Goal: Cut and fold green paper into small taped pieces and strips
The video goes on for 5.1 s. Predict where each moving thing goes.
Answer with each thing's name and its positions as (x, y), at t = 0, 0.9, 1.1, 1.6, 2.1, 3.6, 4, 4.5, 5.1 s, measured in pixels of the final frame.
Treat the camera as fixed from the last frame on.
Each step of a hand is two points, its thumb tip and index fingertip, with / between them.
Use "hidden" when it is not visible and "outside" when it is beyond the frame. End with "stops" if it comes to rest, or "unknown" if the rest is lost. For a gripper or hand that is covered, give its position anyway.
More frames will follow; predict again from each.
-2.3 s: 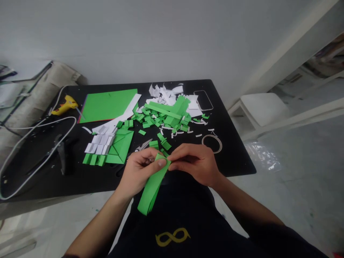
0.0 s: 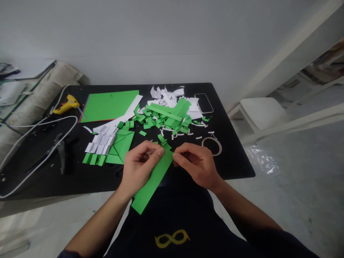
folded green paper strip: (153, 179) (160, 176) (162, 175) (165, 173) (168, 178) (168, 174) (168, 172) (168, 175) (169, 175)
left hand: (162, 149)/(162, 154) (167, 161)/(166, 165) (168, 163)/(167, 166) (162, 168)/(162, 172) (163, 173)/(163, 178) (166, 168)/(167, 173) (159, 169)/(158, 173) (160, 173)/(161, 177) (155, 170)/(155, 175)
right hand: (173, 155)/(174, 160) (178, 149)/(179, 153) (174, 156)/(176, 158) (175, 160)/(175, 163) (178, 170)/(178, 172) (173, 169)/(173, 170) (174, 167)/(174, 168) (176, 171)/(175, 175) (184, 170)/(185, 174)

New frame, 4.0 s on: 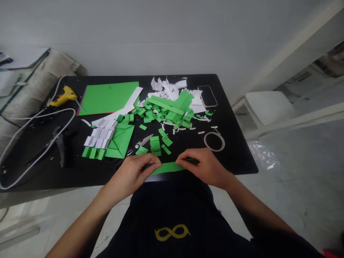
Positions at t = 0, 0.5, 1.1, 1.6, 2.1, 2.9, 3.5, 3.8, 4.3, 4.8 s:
folded green paper strip: (169, 168) (169, 170) (170, 170) (168, 170) (168, 171) (180, 183) (170, 156) (170, 157) (168, 157) (167, 154)
left hand: (160, 164)/(159, 168) (161, 168)/(162, 172) (156, 165)/(155, 170) (155, 164)/(152, 169) (140, 163)/(139, 168) (155, 160)/(157, 162) (171, 154)/(170, 148) (169, 154)/(162, 155) (167, 154)/(161, 156) (159, 149)/(154, 152)
right hand: (175, 162)/(175, 164) (177, 166)/(176, 170) (185, 165)/(187, 169) (179, 166)/(179, 169) (189, 167)/(191, 170) (175, 178)/(176, 175) (169, 156)/(172, 147) (169, 157)/(174, 143) (165, 160)/(171, 141) (173, 156)/(177, 141)

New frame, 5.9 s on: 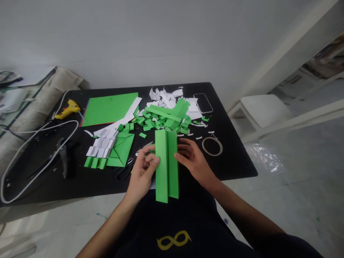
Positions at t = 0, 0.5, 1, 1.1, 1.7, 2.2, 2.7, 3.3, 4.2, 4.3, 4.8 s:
folded green paper strip: (167, 165) (169, 164) (170, 159) (170, 159) (171, 168) (168, 162) (169, 164) (170, 164) (173, 177) (173, 176) (174, 172)
left hand: (161, 157)/(156, 149) (165, 163)/(163, 157) (161, 159)/(155, 143) (163, 160)/(162, 152) (157, 169)/(168, 167) (142, 163)/(140, 145) (152, 163)/(145, 162) (140, 163)/(146, 166) (159, 172)/(159, 171) (157, 173)/(159, 173) (161, 174)/(166, 172)
right hand: (174, 155)/(179, 143) (168, 161)/(167, 156) (170, 160)/(168, 157) (169, 161)/(168, 157) (186, 148)/(176, 157) (179, 164)/(180, 155) (181, 161)/(185, 157) (196, 165)/(192, 163) (178, 186)/(187, 184) (186, 181)/(193, 180) (186, 167)/(180, 166)

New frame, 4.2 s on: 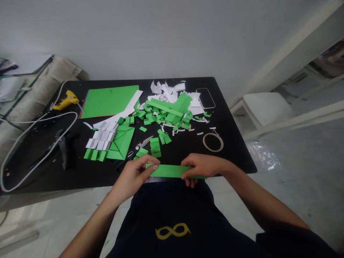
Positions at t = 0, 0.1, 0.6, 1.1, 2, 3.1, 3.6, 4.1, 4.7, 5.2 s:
folded green paper strip: (173, 171) (173, 170) (174, 167) (176, 162) (176, 161) (175, 161) (175, 161) (175, 161) (175, 161) (178, 163)
left hand: (159, 166)/(159, 165) (157, 167)/(159, 167) (161, 168)/(166, 167) (173, 179)/(178, 166) (173, 179)/(177, 164) (172, 178)/(179, 165) (161, 180)/(169, 167) (159, 180)/(166, 168) (159, 180)/(166, 169) (154, 182)/(160, 171)
right hand: (178, 180)/(186, 179) (185, 175)/(193, 175) (186, 162)/(180, 161) (182, 170)/(172, 161) (175, 181)/(179, 158) (191, 179)/(189, 162) (194, 176)/(191, 161) (203, 171)/(198, 162) (182, 172)/(175, 159) (186, 173)/(179, 161)

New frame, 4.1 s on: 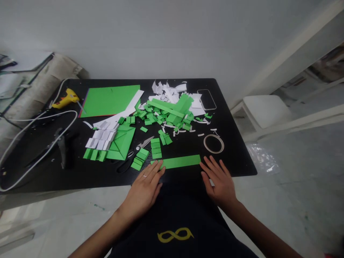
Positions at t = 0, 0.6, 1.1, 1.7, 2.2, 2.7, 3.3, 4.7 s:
folded green paper strip: (176, 162) (176, 162) (179, 163) (186, 168) (185, 174) (181, 168) (162, 157) (169, 153)
left hand: (159, 181)/(166, 169) (159, 181)/(166, 169) (154, 183)/(161, 172) (157, 183)/(160, 172) (158, 182)/(163, 176) (155, 168)/(150, 167) (164, 161)/(164, 164) (168, 160)/(154, 158)
right hand: (204, 172)/(199, 163) (183, 173)/(176, 160) (186, 174)/(180, 162) (193, 178)/(187, 168) (193, 178)/(187, 172) (194, 161)/(192, 162) (176, 166)/(174, 163) (177, 163)/(183, 154)

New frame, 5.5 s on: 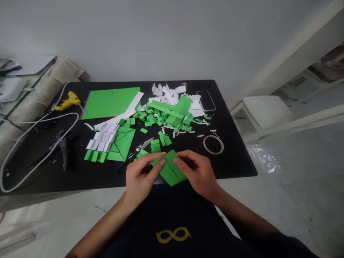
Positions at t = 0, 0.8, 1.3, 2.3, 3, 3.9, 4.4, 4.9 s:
folded green paper strip: (170, 168) (170, 170) (169, 169) (168, 172) (167, 174) (161, 170) (163, 168) (165, 176)
left hand: (164, 161)/(165, 155) (165, 160)/(169, 155) (162, 161)/(165, 154) (162, 162)/(164, 158) (160, 161)/(160, 166) (150, 159)/(151, 162) (152, 158)/(152, 161) (153, 165)/(152, 171)
right hand: (173, 160)/(171, 160) (172, 161)/(172, 155) (172, 161)/(168, 155) (170, 163)/(167, 159) (168, 164)/(165, 160) (177, 164)/(183, 162) (175, 165)/(175, 163) (174, 169)/(176, 174)

